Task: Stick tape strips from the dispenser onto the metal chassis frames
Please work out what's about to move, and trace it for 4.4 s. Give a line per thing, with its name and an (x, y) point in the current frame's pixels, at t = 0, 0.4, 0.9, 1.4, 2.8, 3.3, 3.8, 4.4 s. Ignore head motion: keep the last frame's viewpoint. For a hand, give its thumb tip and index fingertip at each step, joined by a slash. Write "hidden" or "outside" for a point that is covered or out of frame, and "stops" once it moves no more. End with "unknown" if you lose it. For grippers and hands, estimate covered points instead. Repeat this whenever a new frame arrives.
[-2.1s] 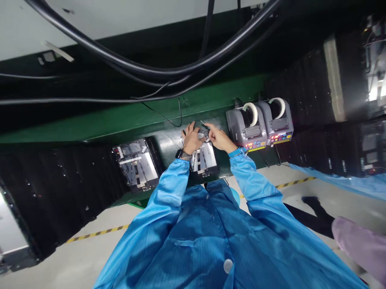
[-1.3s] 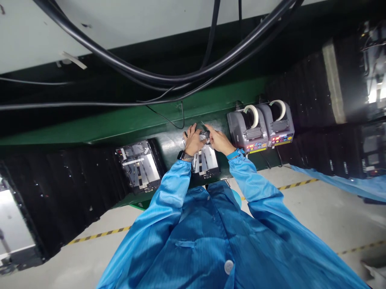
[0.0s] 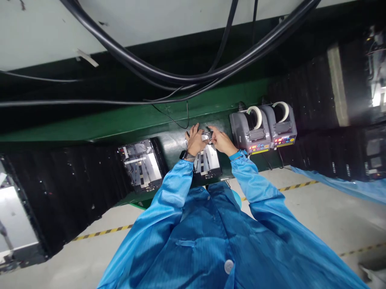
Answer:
short white tape strip: (207, 127) (206, 124) (219, 121) (221, 125) (185, 138) hidden hidden hidden
right hand: (214, 141)/(208, 127) (211, 141)/(208, 125) (213, 138)/(220, 122) (212, 143)/(222, 127) (194, 144)/(185, 136) (192, 156)/(192, 148) (194, 153)/(192, 146) (196, 149)/(192, 147)

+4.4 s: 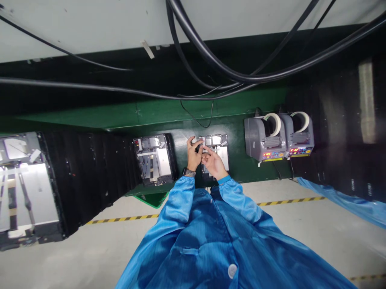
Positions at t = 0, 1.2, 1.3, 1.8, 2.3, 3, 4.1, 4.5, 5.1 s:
metal chassis frame: (213, 157) (213, 157) (213, 157) (214, 158) (214, 157) (153, 160) stops
long white tape strip: (259, 165) (259, 165) (259, 165) (259, 165) (259, 165) (259, 165) (228, 163) (205, 150) (204, 151)
right hand: (209, 150)/(205, 147) (211, 152)/(203, 145) (211, 153)/(203, 146) (226, 157)/(226, 147) (223, 165)/(226, 156) (176, 174)/(176, 163) (234, 165)/(233, 166) (208, 151)/(207, 153) (207, 150)/(207, 152)

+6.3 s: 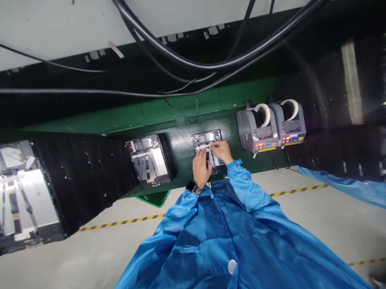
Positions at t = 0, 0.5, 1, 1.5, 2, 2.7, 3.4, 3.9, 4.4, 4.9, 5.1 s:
short white tape strip: hidden hidden hidden hidden hidden (280, 148) (277, 149) (277, 154) (230, 136) (223, 134) (223, 130)
short white tape strip: hidden hidden hidden hidden hidden hidden (292, 148) (291, 157) (231, 125) (225, 121) (228, 116)
left hand: (207, 161)/(205, 151) (216, 165)/(212, 152) (216, 165)/(212, 153) (217, 164)/(212, 152) (213, 161)/(209, 149) (213, 160)/(208, 148) (212, 159)/(208, 149) (219, 146)/(213, 135) (214, 138)/(211, 128) stops
right hand: (211, 146)/(210, 148) (211, 145)/(211, 145) (212, 146)/(211, 147) (211, 146)/(213, 149) (237, 160)/(236, 168) (284, 148)/(281, 150) (287, 149)/(288, 151) (279, 157)/(286, 160) (224, 140)/(231, 129) (220, 137)/(225, 119) (223, 135)/(228, 118)

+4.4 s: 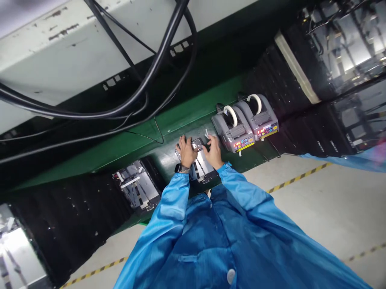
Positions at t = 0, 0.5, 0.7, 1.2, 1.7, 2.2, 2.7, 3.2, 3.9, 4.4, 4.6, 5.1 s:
short white tape strip: (209, 142) (202, 142) (201, 139) (197, 143) (197, 144) (198, 144) (197, 146) (195, 145) hidden hidden hidden hidden
short white tape strip: (207, 132) (200, 129) (202, 124) (192, 132) (192, 129) (193, 131) (190, 131) (188, 132) (204, 132) (204, 138) (181, 145) (174, 145)
left hand: (197, 148)/(192, 138) (197, 148)/(191, 137) (197, 148)/(190, 137) (196, 148)/(191, 137) (196, 148)/(191, 137) (196, 148)/(191, 138) (196, 148)/(191, 138) (196, 148)/(191, 137) (196, 147)/(190, 137) (174, 154)/(173, 148) (176, 161)/(174, 156) (181, 160)/(177, 156)
right hand: (205, 148)/(208, 136) (201, 146)/(199, 128) (203, 143)/(202, 126) (203, 147)/(193, 134) (201, 147)/(193, 131) (201, 147)/(195, 133) (200, 148)/(193, 134) (199, 148)/(191, 132) (200, 150)/(204, 135) (197, 154)/(201, 138) (187, 160)/(182, 147) (185, 155)/(176, 146)

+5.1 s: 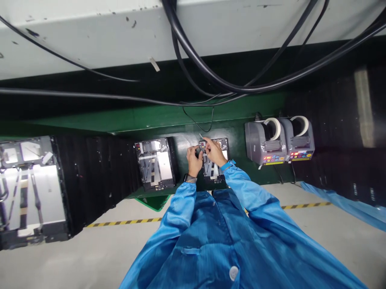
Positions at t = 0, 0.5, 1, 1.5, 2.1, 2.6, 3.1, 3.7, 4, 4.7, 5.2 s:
right hand: (208, 149)/(202, 138) (207, 148)/(199, 139) (207, 148)/(199, 139) (207, 148)/(200, 139) (207, 157)/(207, 148) (207, 158)/(205, 151) (207, 156)/(204, 151) (207, 156)/(204, 150) (210, 153)/(204, 151) (210, 155)/(204, 148) (210, 157)/(205, 152)

